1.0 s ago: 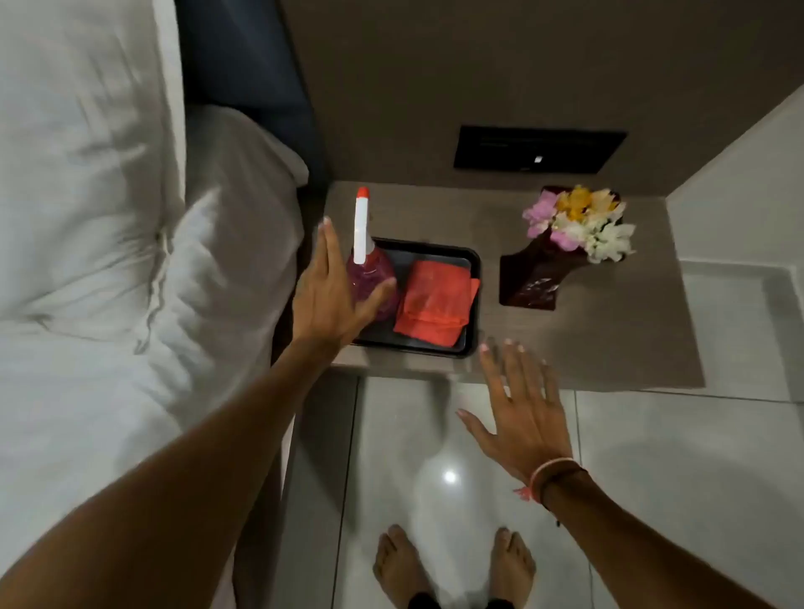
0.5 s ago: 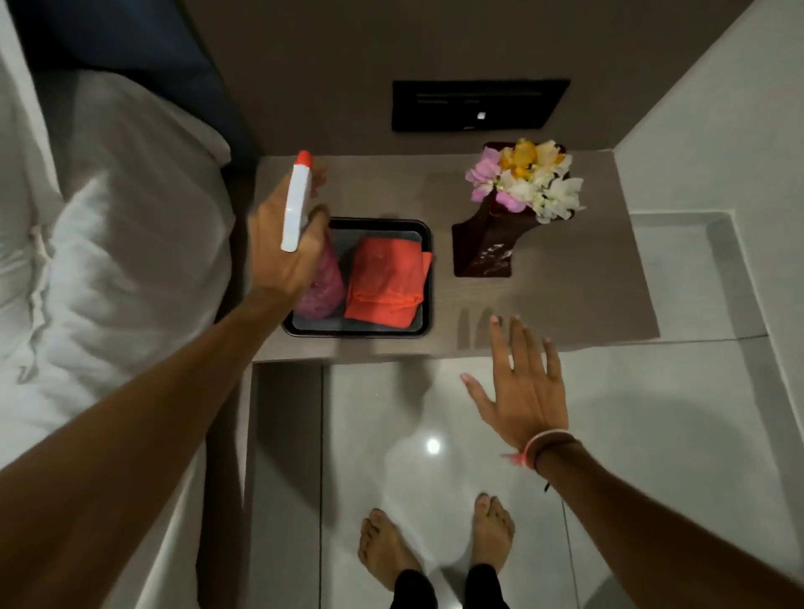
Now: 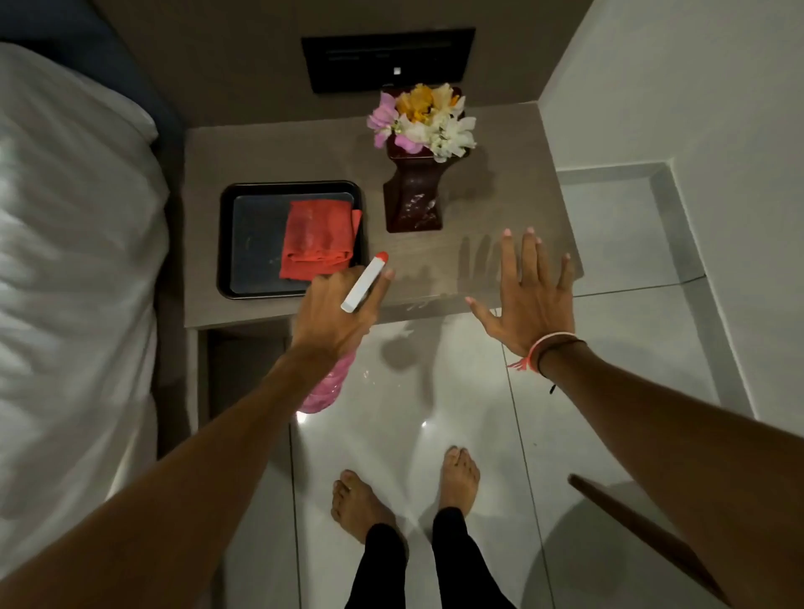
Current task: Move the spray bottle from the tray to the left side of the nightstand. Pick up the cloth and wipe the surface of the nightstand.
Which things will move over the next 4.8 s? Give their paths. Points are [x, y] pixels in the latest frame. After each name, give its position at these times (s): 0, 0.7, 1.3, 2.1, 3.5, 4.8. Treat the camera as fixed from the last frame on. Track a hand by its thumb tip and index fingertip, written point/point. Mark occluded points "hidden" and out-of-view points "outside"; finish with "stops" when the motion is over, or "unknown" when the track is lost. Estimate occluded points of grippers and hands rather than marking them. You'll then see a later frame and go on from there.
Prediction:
pink spray bottle with white trigger head: [339, 342] [301, 345] [195, 170] [201, 180] stops
red folded cloth: [319, 239] [319, 239] [319, 239] [317, 240] [474, 248] [421, 176]
left hand: [393, 271]/[376, 290] [334, 259]/[328, 291] [164, 83]/[189, 122] [213, 183]/[173, 160] [460, 162]/[460, 92] [452, 114]/[458, 60]
right hand: [473, 301]/[514, 239] [449, 320]/[483, 261] [344, 264]/[367, 217] [323, 247]/[356, 249] [459, 256]/[477, 240] [408, 206]/[425, 164]

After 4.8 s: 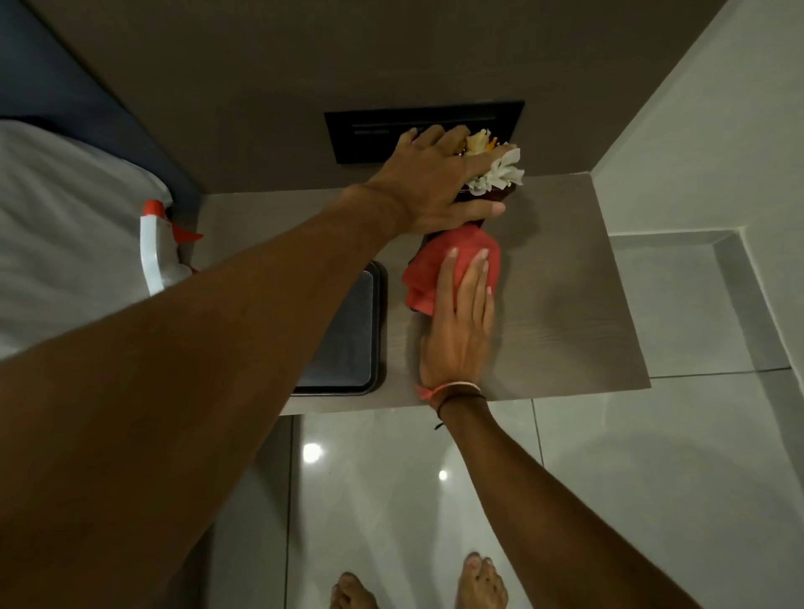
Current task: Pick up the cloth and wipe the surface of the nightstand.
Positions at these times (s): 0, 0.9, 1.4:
red folded cloth: [451, 269] [449, 322] [487, 380]
left hand: [493, 207]/[503, 142] [493, 206]/[503, 141] [501, 256]/[511, 184]
right hand: [434, 305]/[456, 255] [425, 357]/[437, 314] [493, 389]/[502, 353]

